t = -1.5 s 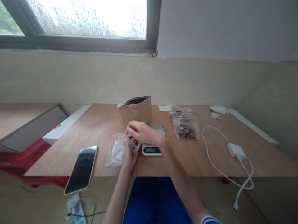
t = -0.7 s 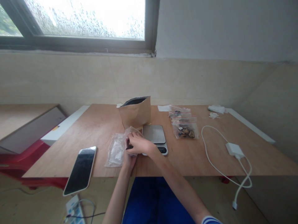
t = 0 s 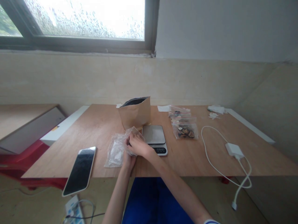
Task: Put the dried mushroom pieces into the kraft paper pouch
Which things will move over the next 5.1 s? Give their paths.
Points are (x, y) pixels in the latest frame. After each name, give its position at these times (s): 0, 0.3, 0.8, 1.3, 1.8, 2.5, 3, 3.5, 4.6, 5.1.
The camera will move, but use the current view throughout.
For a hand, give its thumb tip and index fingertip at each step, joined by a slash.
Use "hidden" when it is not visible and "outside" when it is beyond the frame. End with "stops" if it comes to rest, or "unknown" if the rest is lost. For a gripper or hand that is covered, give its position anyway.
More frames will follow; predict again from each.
handful of dried mushroom pieces: (129, 142) (129, 142) (133, 116) (132, 102) (131, 102) hidden hidden hidden hidden hidden
right hand: (129, 144)/(130, 137) (128, 144)/(128, 142) (129, 115)/(128, 115) (129, 100)/(128, 101) (128, 102)/(129, 100) (131, 103)/(128, 102) (125, 112)/(123, 117) (132, 148)/(132, 149) (132, 147)/(130, 148) (134, 102)/(130, 99)

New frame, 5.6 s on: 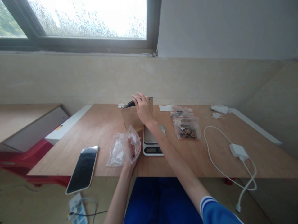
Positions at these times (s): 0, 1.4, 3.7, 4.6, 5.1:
clear zip bag with red seal: (132, 144) (140, 142) (138, 148) (163, 152) (157, 158)
right hand: (134, 100)/(131, 96) (141, 157)/(135, 151) (141, 141)/(139, 138) (171, 137)/(163, 135) (169, 137)/(160, 140)

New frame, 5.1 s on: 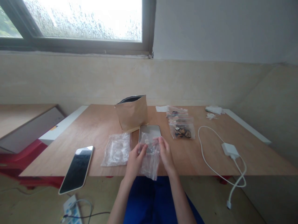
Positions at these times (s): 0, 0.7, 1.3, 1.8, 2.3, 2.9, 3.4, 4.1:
clear zip bag with red seal: (149, 157) (133, 150) (119, 148) stops
clear zip bag with red seal and small label: (182, 128) (182, 128) (182, 129) (184, 138) (166, 153) (148, 146) (147, 144) (153, 145)
handful of dried mushroom slices: hidden hidden hidden hidden (170, 150) hidden hidden (153, 141)
left hand: (146, 146)/(147, 150) (130, 141)/(131, 144) (117, 140)/(105, 138) (128, 151)/(128, 143) (158, 149)/(157, 147) (149, 142)/(148, 146) (148, 143)/(147, 150) (135, 141)/(135, 150)
right hand: (163, 136)/(154, 140) (142, 159)/(141, 153) (174, 134)/(177, 127) (181, 138)/(179, 133) (172, 138)/(168, 138) (152, 143)/(154, 151) (148, 147)/(149, 154) (170, 140)/(172, 149)

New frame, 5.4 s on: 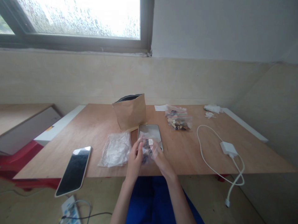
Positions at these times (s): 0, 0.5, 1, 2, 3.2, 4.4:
clear zip bag with red seal and small label: (149, 147) (147, 144) (141, 144) (146, 145) (125, 137) (125, 138)
handful of dried mushroom slices: (148, 147) (150, 147) (150, 147) (156, 148) (150, 107) (124, 96)
left hand: (143, 143)/(144, 137) (140, 141)/(141, 136) (132, 140)/(137, 137) (137, 139)/(139, 136) (121, 140)/(124, 133) (122, 140)/(125, 133)
right hand: (149, 143)/(144, 138) (147, 140)/(144, 140) (155, 140)/(152, 142) (157, 141)/(154, 141) (152, 104)/(151, 105) (121, 98)/(122, 96)

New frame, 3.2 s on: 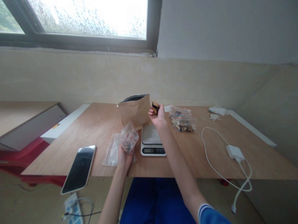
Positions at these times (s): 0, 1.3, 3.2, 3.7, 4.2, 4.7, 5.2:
clear zip bag with red seal and small label: (129, 138) (129, 138) (153, 146) (159, 142) (153, 142) (123, 146) (123, 144)
handful of dried mushroom slices: (156, 108) (129, 96) hidden hidden hidden hidden hidden
small bunch of dark mushroom pieces: hidden hidden (153, 142) (156, 146) (160, 150) (152, 111) (136, 93)
left hand: (125, 140)/(128, 133) (126, 140)/(129, 133) (141, 138)/(142, 134) (155, 147)/(154, 150) (147, 143)/(143, 146) (117, 151)/(116, 144) (118, 147)/(112, 145)
right hand: (157, 105)/(157, 106) (126, 98)/(128, 96) (147, 145)/(147, 138) unknown

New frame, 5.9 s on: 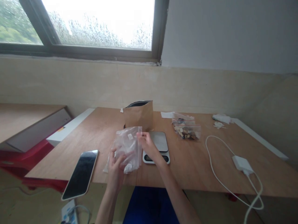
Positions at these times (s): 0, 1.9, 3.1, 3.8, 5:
clear zip bag with red seal and small label: (129, 147) (124, 154) stops
clear zip bag of dried mushrooms: (188, 132) (188, 132) (187, 130) (164, 148) (163, 157)
single dried mushroom slice: (124, 126) (113, 103) (129, 105) hidden hidden
left hand: (127, 153)/(121, 146) (117, 103)/(116, 102) (137, 108)/(136, 109) (155, 133)/(156, 144) (154, 147)/(150, 158)
right hand: (138, 132)/(140, 133) (179, 144)/(176, 146) (181, 137)/(184, 131) (164, 156)/(161, 145) (173, 149)/(175, 158)

